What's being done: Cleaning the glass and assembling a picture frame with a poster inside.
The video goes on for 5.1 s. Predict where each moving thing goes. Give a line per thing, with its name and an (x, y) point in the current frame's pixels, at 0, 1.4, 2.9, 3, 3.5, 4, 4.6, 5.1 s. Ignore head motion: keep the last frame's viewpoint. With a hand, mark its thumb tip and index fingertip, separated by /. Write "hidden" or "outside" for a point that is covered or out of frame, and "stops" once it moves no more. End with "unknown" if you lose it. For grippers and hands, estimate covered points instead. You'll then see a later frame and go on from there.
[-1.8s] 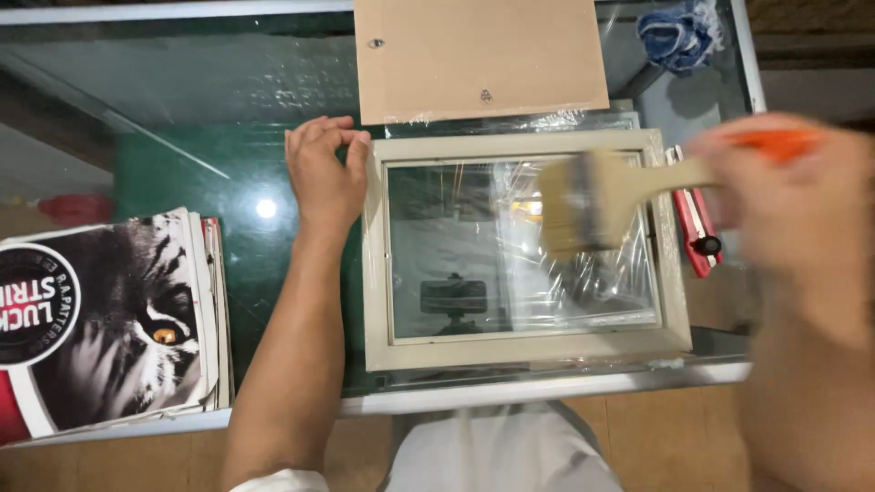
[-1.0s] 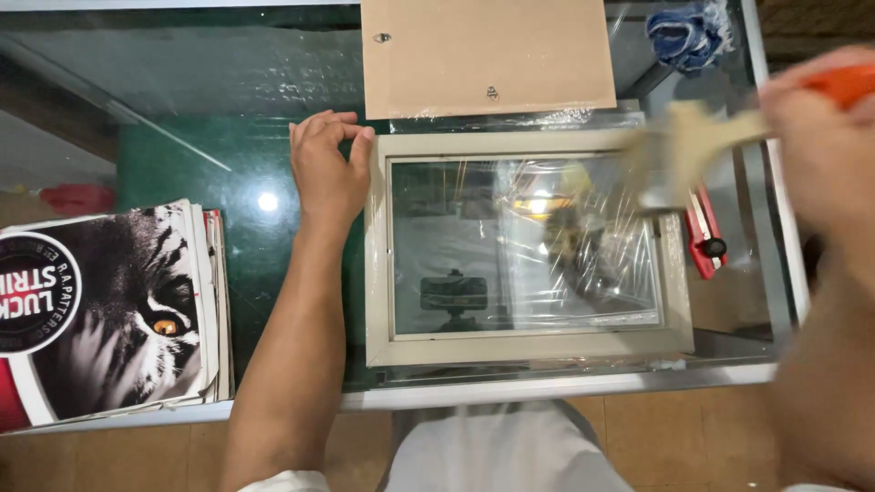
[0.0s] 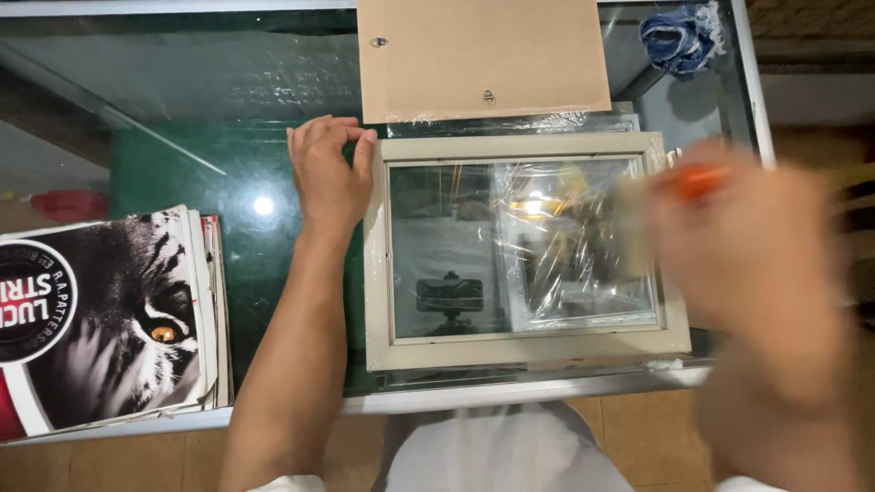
wide paintbrush with orange-tipped handle: (648, 212) (737, 248) (525, 262) (523, 155) (554, 160) (633, 141) (619, 354) (719, 284)
left hand: (370, 138)/(366, 143) (362, 138)/(359, 142) (387, 147)/(366, 141) (387, 145)/(365, 141) (385, 148)/(365, 144) (384, 150)/(364, 145) (392, 151)/(373, 148) (390, 145)/(373, 137)
right hand: (651, 186)/(656, 186) (776, 222)/(768, 224) (594, 305)/(563, 286) (562, 232)/(543, 206) (604, 241)/(582, 212) (685, 217)/(669, 183) (721, 352)/(704, 324) (828, 269)/(815, 263)

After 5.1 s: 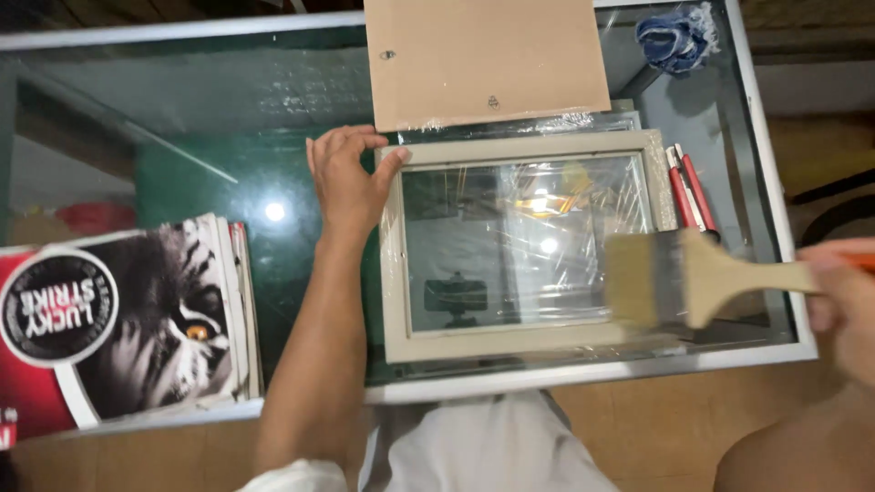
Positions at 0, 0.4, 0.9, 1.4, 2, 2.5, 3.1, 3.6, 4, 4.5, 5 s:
wide paintbrush with orange-tipped handle: (718, 277) (647, 269) (652, 111) (584, 250) (571, 283) (520, 18) (460, 72) (429, 217) (481, 104) (518, 143) (536, 163)
left hand: (402, 152)/(385, 145) (615, 309)/(618, 287) (655, 128)/(652, 107) (593, 265)/(583, 247) (574, 305)/(555, 287) (520, 59)/(520, 27) (467, 102)/(472, 76) (425, 230)/(419, 210) (490, 113)/(483, 76) (519, 157)/(521, 127) (535, 176)/(533, 141)
right hand: (820, 260)/(808, 255) (726, 281)/(662, 209) (765, 131)/(678, 84) (700, 138)/(642, 103) (675, 134)/(639, 109) (667, 134)/(640, 111) (655, 134)/(642, 116) (653, 139)/(634, 117) (723, 124)/(684, 92) (768, 125)/(717, 76) (786, 133)/(723, 73)

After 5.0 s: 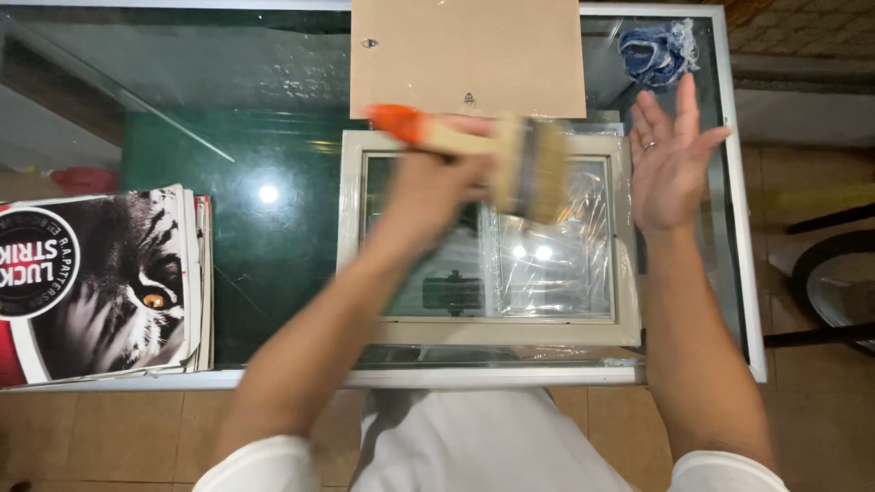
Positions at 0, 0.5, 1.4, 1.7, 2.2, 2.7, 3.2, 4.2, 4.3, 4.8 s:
wide paintbrush with orange-tipped handle: (485, 153) (413, 197) (432, 253) (174, 302) (517, 296) (294, 241) (376, 232) (291, 175) (198, 132) (551, 183)
left hand: (483, 165)/(484, 131) (424, 203)/(418, 181) (434, 268)/(431, 238) (194, 311)/(179, 284) (510, 310)/(515, 283) (310, 261)/(298, 216) (376, 247)/(368, 218) (314, 184)/(311, 155) (237, 139)/(216, 111) (546, 183)/(536, 167)
right hand: (727, 137)/(683, 76) (711, 138)/(677, 80) (637, 295)/(644, 218) (644, 291)/(643, 221) (681, 297)/(665, 220) (646, 252)/(634, 193) (626, 244)/(618, 165) (659, 238)/(657, 158) (656, 236)/(655, 160) (673, 228)/(680, 156)

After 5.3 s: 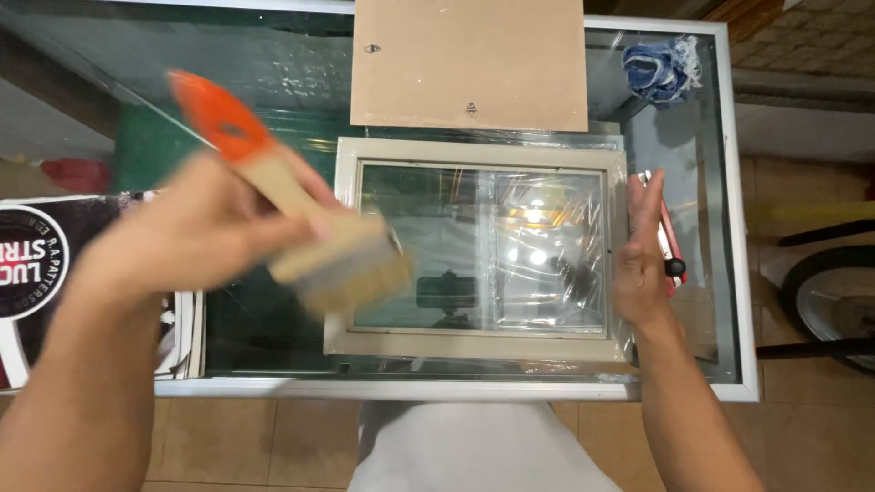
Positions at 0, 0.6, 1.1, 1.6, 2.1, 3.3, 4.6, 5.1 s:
wide paintbrush with orange-tipped handle: (308, 219) (380, 303) (443, 377) (480, 185) (520, 258) (661, 398) (755, 189) (733, 194)
left hand: (310, 240)/(327, 214) (414, 73)/(426, 45) (434, 390)/(446, 378) (486, 190)/(484, 176) (521, 284)/(554, 268) (620, 400)/(668, 388) (347, 151)/(323, 123) (346, 160)/(335, 138)
right hand: (636, 246)/(660, 170) (635, 241)/(654, 176) (634, 244)/(653, 178) (636, 247)/(658, 172) (644, 243)/(661, 166) (754, 249)/(691, 163) (705, 233)/(784, 175) (665, 91)/(678, 48)

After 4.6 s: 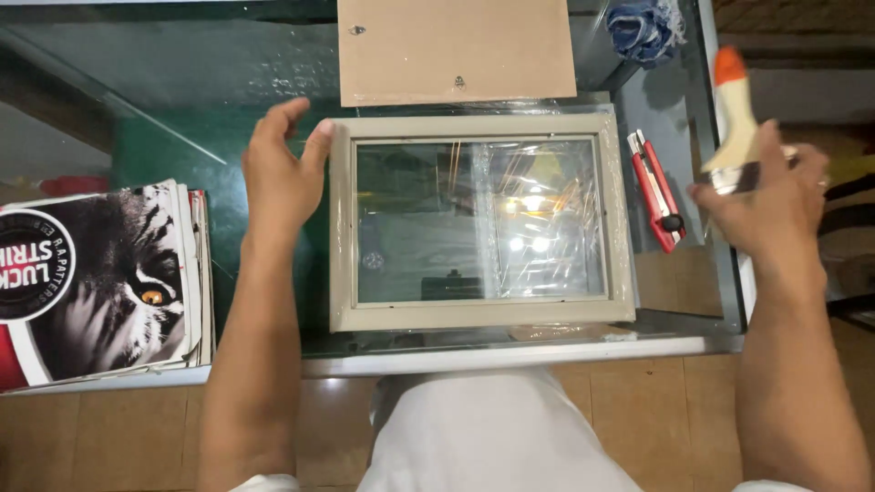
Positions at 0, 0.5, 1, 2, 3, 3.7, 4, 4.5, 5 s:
wide paintbrush with orange-tipped handle: (738, 144) (717, 150) (697, 156) stops
blue denim rag: (644, 30) (627, 27) (458, 184) (467, 229) (354, 170) (391, 171) (492, 166) (391, 189) (559, 197)
left hand: (335, 132)/(310, 107) (336, 144)/(324, 124) (459, 219)/(450, 166) (491, 283)/(486, 181) (346, 141)/(343, 137) (350, 138)/(350, 135) stops
right hand: (694, 192)/(767, 128) (645, 56)/(655, 11) (490, 193)/(485, 169) (501, 215)/(480, 240) (384, 196)/(380, 165) (419, 198)/(426, 167) (508, 196)/(516, 164) (416, 218)/(406, 188) (586, 227)/(565, 199)

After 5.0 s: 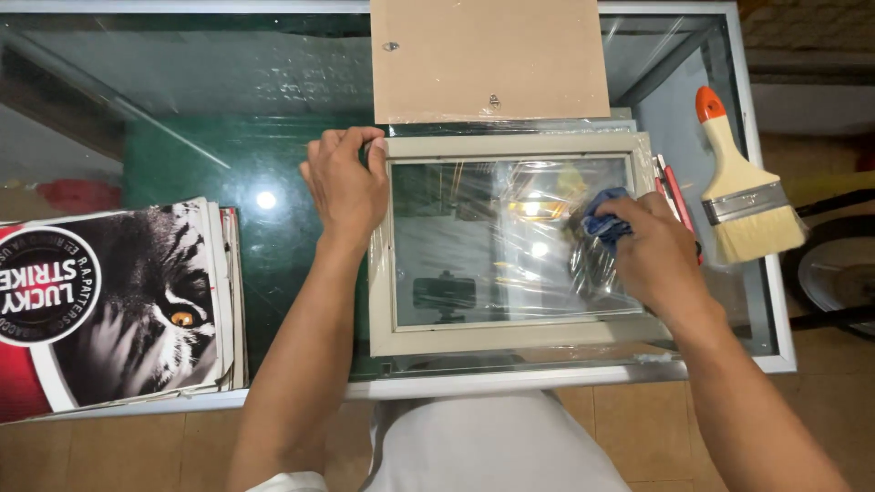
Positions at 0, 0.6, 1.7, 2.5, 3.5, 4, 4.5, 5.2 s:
blue denim rag: (606, 217) (501, 206) (583, 186) (500, 195) (408, 266) (604, 242) (539, 225) (468, 211)
right hand: (620, 244)/(598, 215) (513, 224)/(511, 194) (567, 189)/(590, 177) (500, 217)/(503, 189) (415, 279)/(419, 246) (589, 250)/(606, 228) (533, 250)/(542, 223) (480, 227)/(482, 201)

